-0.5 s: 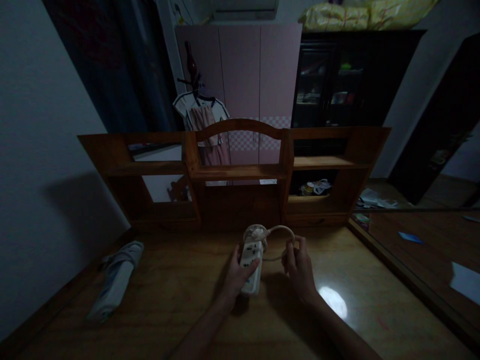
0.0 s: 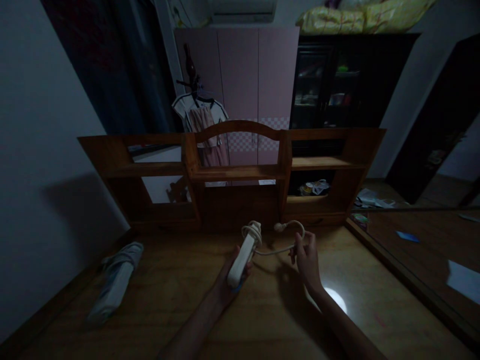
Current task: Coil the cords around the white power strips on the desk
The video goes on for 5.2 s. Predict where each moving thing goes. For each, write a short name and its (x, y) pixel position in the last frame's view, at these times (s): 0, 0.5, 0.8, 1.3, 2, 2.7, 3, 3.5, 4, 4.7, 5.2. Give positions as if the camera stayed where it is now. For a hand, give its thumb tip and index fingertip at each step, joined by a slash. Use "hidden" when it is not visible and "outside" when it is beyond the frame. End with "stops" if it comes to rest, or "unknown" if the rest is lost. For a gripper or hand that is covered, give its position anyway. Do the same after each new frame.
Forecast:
white power strip with cord: (244, 255) (241, 258) (242, 259) (247, 262) (247, 267) (241, 258) (258, 289) (237, 255) (241, 258) (264, 292) (241, 257)
left hand: (240, 248)/(251, 250) (239, 251)/(250, 243) (236, 251)/(254, 247) (243, 267)/(259, 252) (244, 265)/(263, 260) (240, 254)/(257, 247) (253, 283)/(276, 294) (236, 245)/(250, 243) (240, 251)/(256, 245) (262, 281)/(274, 304) (240, 248)/(256, 246)
right hand: (299, 237)/(299, 236) (310, 234)/(309, 231) (311, 234)/(312, 233) (295, 238)/(313, 227) (278, 251)/(275, 249) (299, 236)/(296, 239) (298, 237)/(296, 239) (301, 235)/(300, 240) (278, 246)/(277, 236) (301, 231)/(284, 235) (288, 240)/(282, 246)

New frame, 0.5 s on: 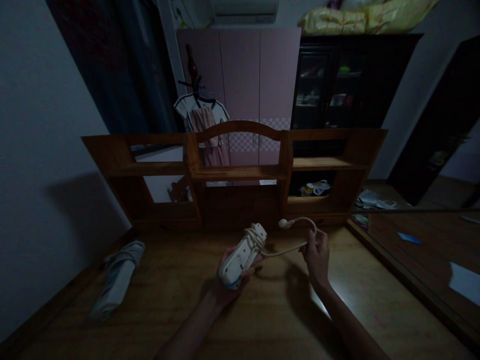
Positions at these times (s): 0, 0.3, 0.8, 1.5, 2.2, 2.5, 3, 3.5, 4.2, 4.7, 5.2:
white power strip with cord: (242, 257) (243, 258) (248, 261) (248, 267) (242, 257) (258, 288) (238, 254) (242, 257) (265, 291) (242, 256) (250, 271)
left hand: (240, 250)/(251, 242) (237, 250)/(255, 247) (244, 266)/(260, 251) (245, 264)/(264, 259) (241, 253)/(258, 246) (254, 282)/(276, 293) (237, 244)/(251, 242) (241, 251)/(257, 244) (263, 281)/(275, 303) (241, 247)/(257, 246) (247, 259)/(272, 268)
right hand: (311, 234)/(310, 231) (312, 234)/(313, 233) (295, 237)/(314, 227) (279, 251)/(275, 249) (300, 236)/(297, 239) (299, 237)/(297, 239) (302, 235)/(300, 240) (279, 246)/(278, 236) (302, 231)/(285, 235) (289, 240)/(283, 246) (286, 244)/(285, 247)

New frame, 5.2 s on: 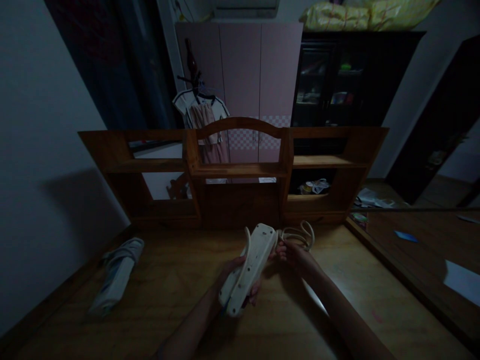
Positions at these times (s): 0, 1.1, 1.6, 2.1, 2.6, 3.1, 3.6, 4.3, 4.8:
white power strip with cord: (249, 268) (250, 267) (235, 255) (222, 246) (218, 241) (179, 242) (190, 232) (240, 323) outside
right hand: (285, 241)/(284, 244) (289, 236)/(284, 240) (309, 232)/(309, 226) (292, 238)/(289, 235) (284, 241)/(283, 241) (353, 230)/(351, 232) (350, 278)/(348, 277) (336, 337)/(336, 335) (294, 319)/(284, 303)

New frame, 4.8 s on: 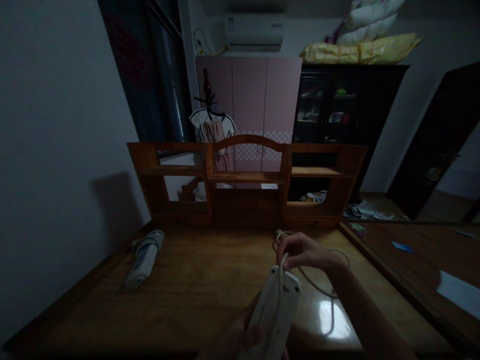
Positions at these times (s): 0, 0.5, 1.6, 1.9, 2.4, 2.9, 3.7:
white power strip with cord: (273, 315) (256, 319) (248, 306) (234, 292) (234, 271) (263, 290) (255, 291)
left hand: (260, 330)/(277, 299) (255, 300)/(267, 299) (252, 278)/(260, 283) (241, 262)/(240, 262) (243, 264)/(237, 262) (270, 302)/(266, 287) (264, 275)/(260, 266)
right hand: (285, 268)/(279, 261) (263, 266)/(256, 264) (256, 263)/(250, 270) (262, 274)/(258, 270) (267, 272)/(272, 273) (278, 268)/(281, 259) (269, 265)/(269, 272)

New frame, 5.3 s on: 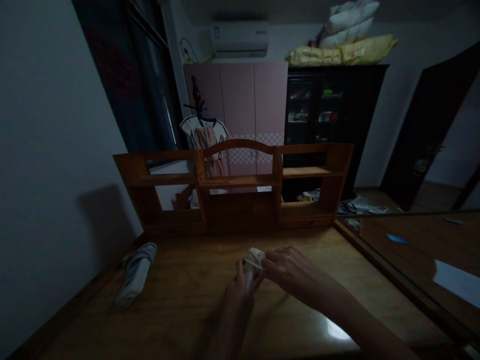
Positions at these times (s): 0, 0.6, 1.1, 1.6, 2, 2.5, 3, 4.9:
white power strip with cord: (251, 272) (277, 297) (238, 286) (249, 291) (249, 284) (241, 276) (238, 268) (242, 260)
left hand: (255, 278)/(250, 261) (292, 316)/(284, 292) (245, 261)/(240, 255) (261, 284)/(250, 264) (259, 278)/(251, 260) (248, 269)/(233, 249) (245, 271)/(234, 250) unknown
right hand: (267, 272)/(267, 274) (266, 265)/(266, 270) (264, 272)/(261, 265) (271, 277)/(269, 273) (280, 274)/(267, 264) (276, 263)/(280, 265) (275, 269)/(272, 269) (270, 262)/(265, 261)

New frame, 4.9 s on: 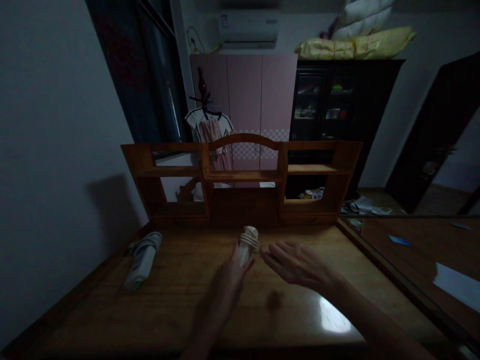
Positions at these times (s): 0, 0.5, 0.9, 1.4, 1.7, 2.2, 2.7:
white power strip with cord: (245, 252) (296, 316) (270, 274) (244, 259) (252, 255) (259, 259) (254, 274)
right hand: (274, 256)/(268, 255) (282, 273)/(279, 268) (277, 259)/(282, 265) (277, 260)/(274, 256) (279, 269)/(275, 268) (275, 284)/(267, 267) (284, 282)/(277, 279)

